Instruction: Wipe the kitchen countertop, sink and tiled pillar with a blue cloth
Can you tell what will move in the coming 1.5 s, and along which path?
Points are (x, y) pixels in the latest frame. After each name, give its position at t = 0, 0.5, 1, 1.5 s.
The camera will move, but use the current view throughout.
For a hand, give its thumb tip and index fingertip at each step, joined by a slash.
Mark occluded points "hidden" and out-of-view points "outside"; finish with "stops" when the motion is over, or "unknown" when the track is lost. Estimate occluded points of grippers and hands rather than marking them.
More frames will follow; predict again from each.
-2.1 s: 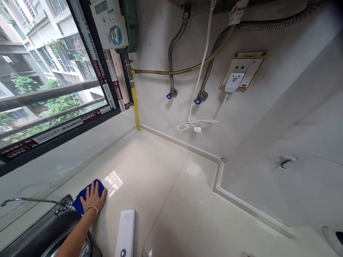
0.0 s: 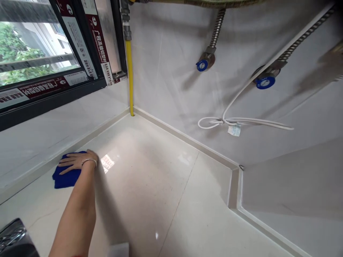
blue cloth: (70, 169) (94, 148) (138, 145) (167, 166)
left hand: (88, 150)/(66, 156) (113, 138)/(99, 135) (155, 147)/(147, 136) (184, 169)/(181, 159)

